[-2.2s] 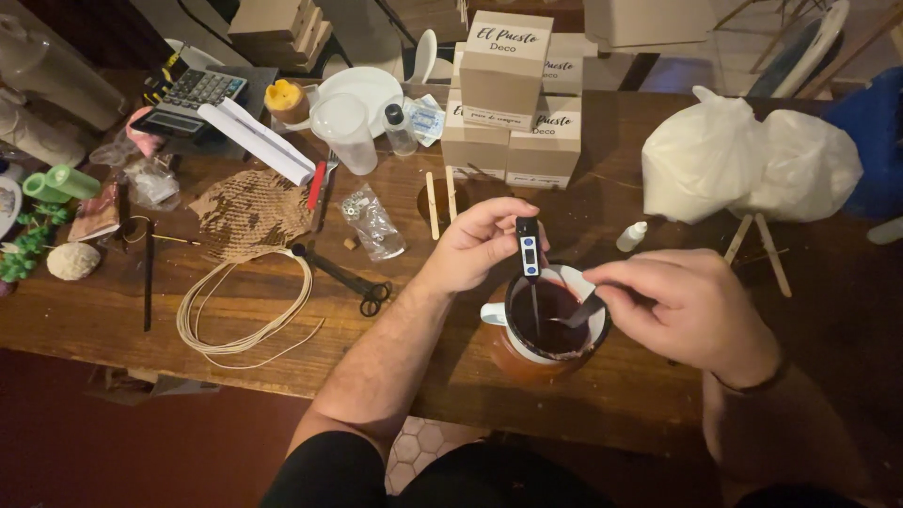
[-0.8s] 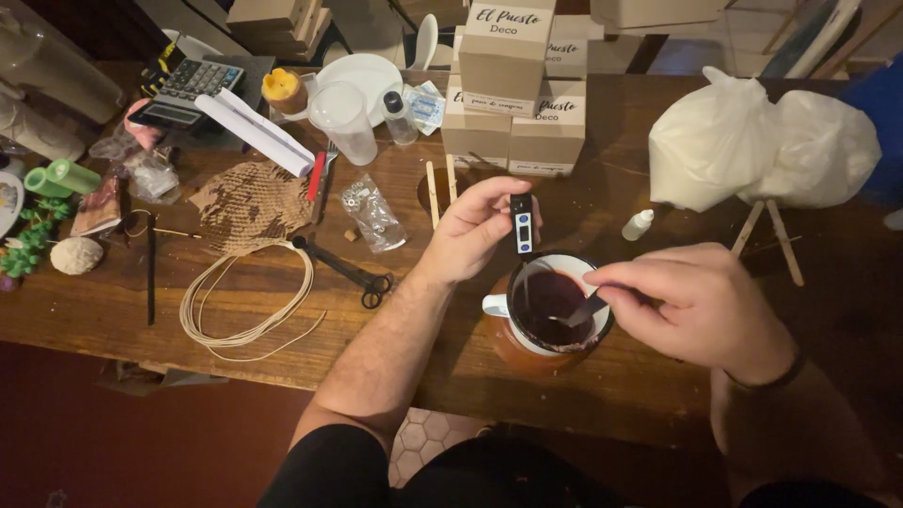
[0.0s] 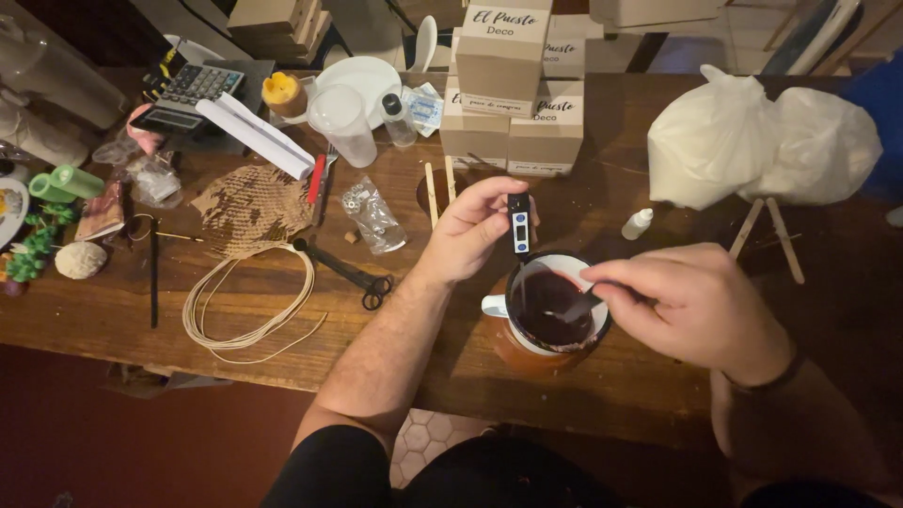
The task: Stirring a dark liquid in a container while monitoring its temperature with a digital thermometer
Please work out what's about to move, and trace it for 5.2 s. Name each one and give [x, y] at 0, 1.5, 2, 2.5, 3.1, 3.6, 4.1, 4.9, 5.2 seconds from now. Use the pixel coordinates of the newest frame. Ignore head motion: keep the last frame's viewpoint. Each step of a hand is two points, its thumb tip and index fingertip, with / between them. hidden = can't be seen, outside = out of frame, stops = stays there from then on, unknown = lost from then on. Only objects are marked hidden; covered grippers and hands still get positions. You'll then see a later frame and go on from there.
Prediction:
metal spoon: [581, 305] [584, 284] [581, 310] [581, 306] [575, 294] [576, 293] [580, 294] [587, 280] [594, 292]
right hand: [601, 283]/[590, 277] [605, 267]/[596, 258] [601, 292]/[586, 283] [601, 285]/[586, 279] [600, 279]/[587, 270] [603, 278]/[588, 269] [604, 278]/[594, 270] [609, 265]/[600, 263] [616, 262]/[602, 263]

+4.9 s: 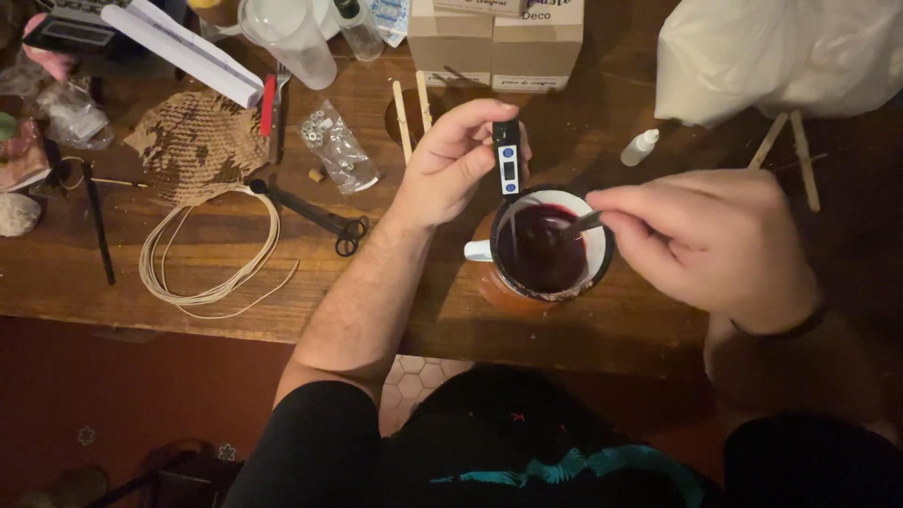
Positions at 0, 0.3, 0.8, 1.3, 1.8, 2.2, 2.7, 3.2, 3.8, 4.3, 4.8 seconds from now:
digital probe thermometer: [509, 169] [508, 167] [513, 171] [510, 175] [510, 180] [507, 178] [502, 167] [493, 153] [499, 164] stops
metal spoon: [584, 223] [591, 237] [592, 231] [584, 222] [585, 219] [585, 229] [587, 235] [573, 214] [581, 241] [575, 240] [585, 224]
left hand: [488, 157]/[509, 114] [487, 154]/[508, 113] [493, 158]/[514, 120] [490, 162]/[513, 122] [489, 166]/[512, 126] [487, 163]/[508, 126] [479, 158]/[495, 114] [473, 148]/[485, 101] [477, 158]/[494, 110] stops
right hand: [610, 204]/[600, 202] [619, 200]/[602, 202] [613, 201]/[599, 196] [607, 195]/[591, 190] [611, 195]/[594, 184] [610, 200]/[593, 191] [607, 202]/[590, 192] [600, 193]/[588, 189] [605, 202]/[589, 201] [599, 203]/[585, 203] [611, 193]/[592, 194]

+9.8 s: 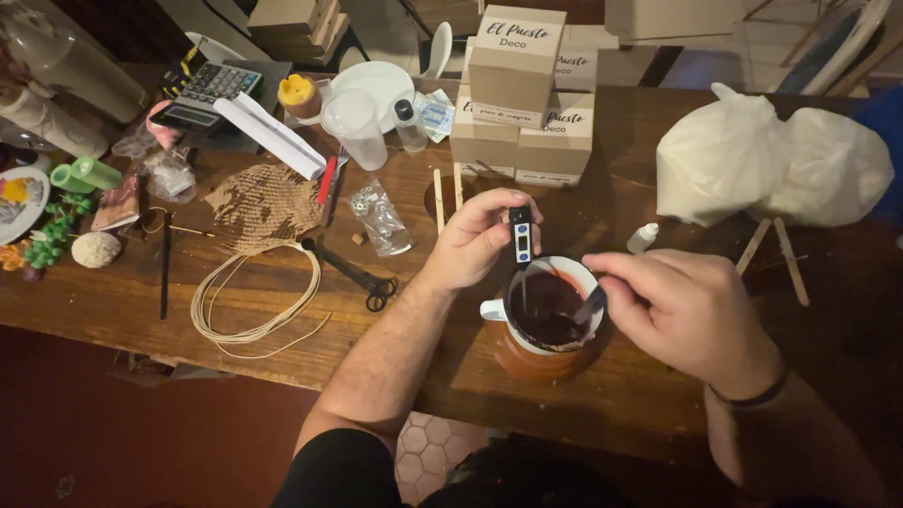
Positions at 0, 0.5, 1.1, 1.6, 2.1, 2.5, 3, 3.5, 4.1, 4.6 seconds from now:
digital probe thermometer: [522, 243] [522, 243] [521, 244] [520, 244] [508, 240] [508, 242] [501, 241] [504, 243] [505, 244] [518, 245]
metal spoon: [590, 305] [592, 296] [580, 290] [576, 295] [599, 274] [586, 281] [620, 257] [647, 259] [627, 262] [591, 274]
left hand: [505, 235]/[521, 203] [505, 236]/[520, 204] [504, 236]/[519, 204] [504, 235]/[520, 204] [491, 232]/[506, 197] [491, 234]/[508, 201] [485, 231]/[501, 199] [489, 234]/[506, 202] [491, 234]/[507, 203] [507, 239]/[517, 208]
right hand: [608, 273]/[590, 264] [609, 271]/[592, 259] [605, 270]/[587, 261] [601, 274]/[585, 268] [637, 247]/[618, 238] [607, 249]/[591, 238] [680, 205]/[664, 185] [729, 216]/[721, 194] [689, 222]/[678, 204] [621, 248]/[604, 239]

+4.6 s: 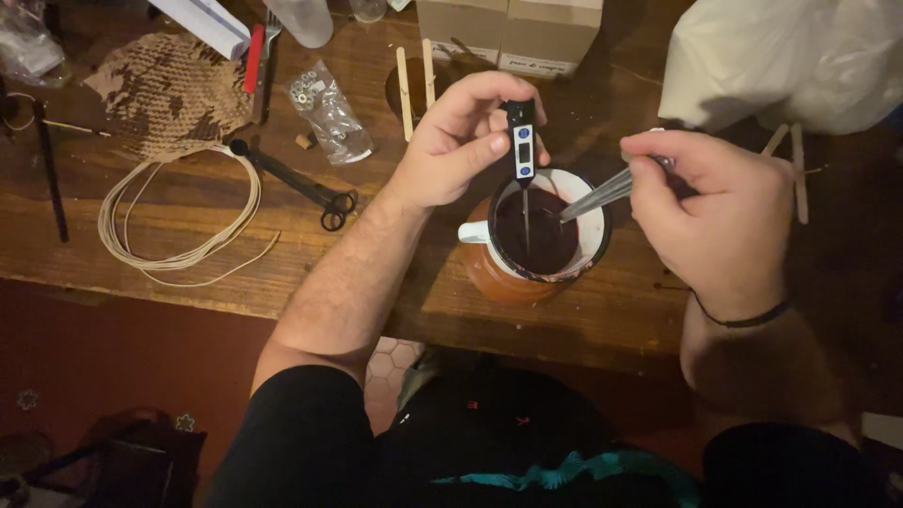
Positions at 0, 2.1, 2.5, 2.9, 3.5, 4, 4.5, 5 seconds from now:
digital probe thermometer: [523, 152] [575, 138] [575, 138] [575, 138] [543, 105] [541, 159] [553, 180] [550, 187]
metal spoon: [607, 190] [622, 194] [622, 194] [622, 194] [602, 164] [587, 209] [594, 232] [587, 242]
white enamel mug: [549, 226] [549, 226] [545, 219] [545, 218] [531, 193] [527, 230] [533, 247] [528, 252]
orange-brown round bowl: [512, 282] [512, 282] [512, 282] [510, 279] [561, 275] [653, 308] [717, 346] [802, 387]
left hand: [506, 143]/[523, 98] [497, 135]/[505, 149] [473, 222]/[473, 229] [480, 231]/[466, 253] [467, 217]/[454, 237] [470, 244]/[457, 261] [476, 255]/[455, 271] [468, 259]/[457, 274]

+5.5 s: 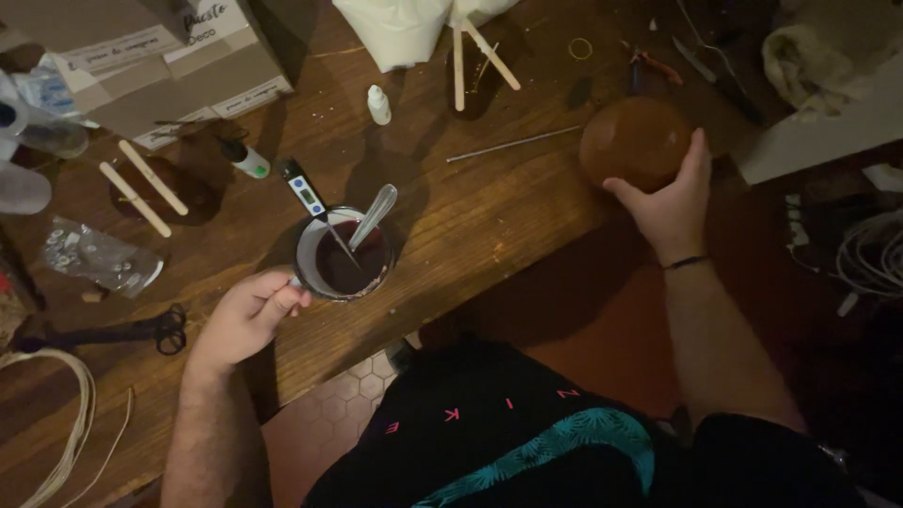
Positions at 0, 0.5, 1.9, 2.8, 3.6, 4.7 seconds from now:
digital probe thermometer: [306, 196] [309, 191] [309, 191] [309, 191] [309, 191] [286, 214]
metal spoon: [372, 217] [373, 212] [373, 212] [373, 212] [373, 212] [375, 245]
orange-brown round bowl: [636, 145] [639, 125] stops
dark candle jar with wooden sticks: [480, 75] [480, 75] [464, 100] [453, 160] [418, 175] [418, 175]
left hand: [304, 292]/[311, 308] [259, 292]/[268, 275] [247, 282]/[250, 272] [256, 278]/[255, 273] [204, 177]/[212, 153] [250, 205]/[259, 177]
right hand: [605, 185]/[702, 132] [528, 161]/[521, 145] [454, 140]/[502, 54] [447, 207]/[483, 117] [455, 244]/[444, 244] [366, 250]/[359, 238]

